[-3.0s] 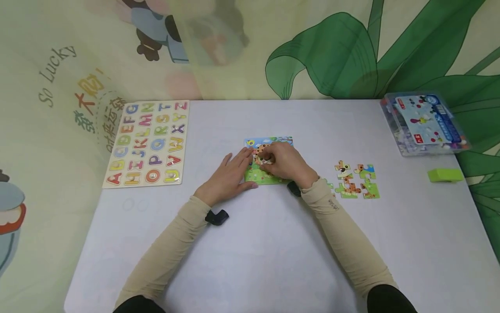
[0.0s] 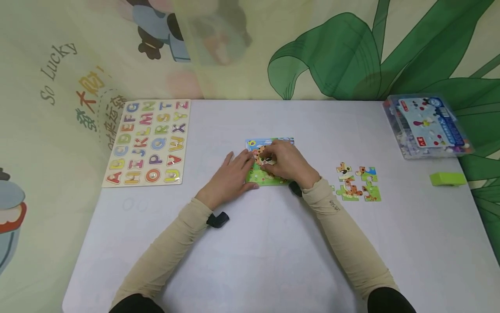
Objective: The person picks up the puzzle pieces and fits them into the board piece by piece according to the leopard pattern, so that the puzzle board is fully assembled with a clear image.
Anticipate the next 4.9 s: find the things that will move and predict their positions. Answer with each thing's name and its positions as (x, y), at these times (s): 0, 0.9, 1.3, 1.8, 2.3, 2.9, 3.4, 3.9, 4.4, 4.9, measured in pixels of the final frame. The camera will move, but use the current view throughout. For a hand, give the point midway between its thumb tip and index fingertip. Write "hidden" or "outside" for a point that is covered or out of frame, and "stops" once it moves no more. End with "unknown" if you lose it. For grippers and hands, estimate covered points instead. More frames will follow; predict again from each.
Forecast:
left hand: (255, 172) (256, 172) (256, 173) (256, 173) (257, 173) (261, 174) (263, 173) (264, 173) (267, 172) unknown
right hand: (260, 163) (260, 163) (260, 163) (259, 163) (267, 153) (271, 150) stops

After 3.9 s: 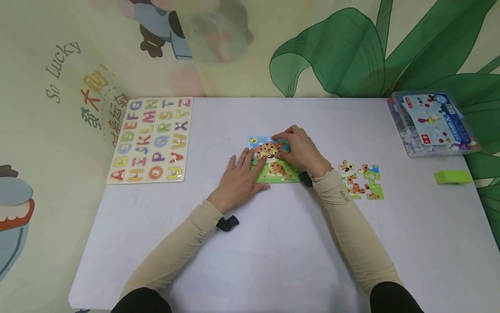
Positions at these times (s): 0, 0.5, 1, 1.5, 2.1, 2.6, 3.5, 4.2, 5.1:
puzzle piece with leopard face: (348, 169) (348, 169) (348, 169) (348, 169) (349, 169) (348, 167) (348, 167) (338, 156) (278, 156)
right hand: (273, 147) (273, 147) (273, 147) (307, 140) (346, 166) (344, 167) (344, 167) (335, 157) (282, 154)

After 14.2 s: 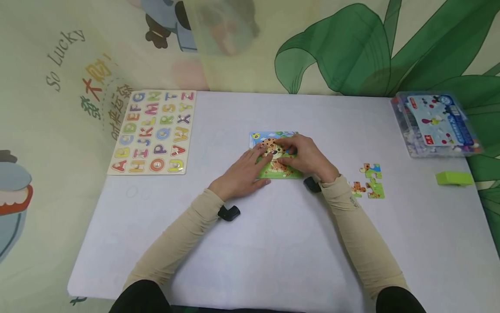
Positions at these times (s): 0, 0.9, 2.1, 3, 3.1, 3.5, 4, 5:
blue and green puzzle piece with orange tab: (372, 170) (372, 170) (372, 170) (372, 170) (372, 170) (372, 170) (374, 170) (312, 147)
left hand: (270, 167) (268, 169) (268, 168) (273, 166) (273, 166) (273, 167) (280, 167) (279, 168)
right hand: (276, 152) (275, 151) (277, 153) (323, 147) (343, 151) (375, 169) (376, 171) (312, 147)

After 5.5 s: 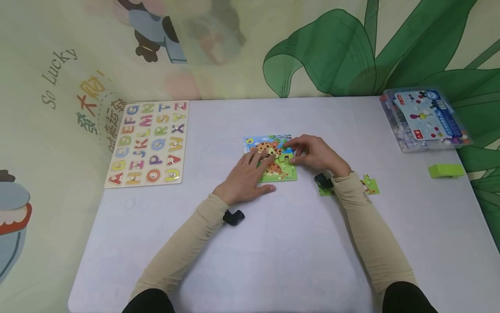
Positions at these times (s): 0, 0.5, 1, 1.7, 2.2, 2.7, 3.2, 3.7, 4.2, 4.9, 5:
green grass corner puzzle piece: (326, 190) (326, 190) (326, 190) (326, 190) (328, 186) (326, 188) (322, 186) (309, 174) (264, 172) (251, 172) (252, 172)
left hand: (274, 171) (275, 171) (274, 171) (273, 170) (270, 168) (258, 162) (251, 166) stops
right hand: (287, 155) (286, 151) (289, 153) (317, 161) (329, 189) (329, 192) (325, 188) (312, 176) (267, 172) (256, 171) (255, 171)

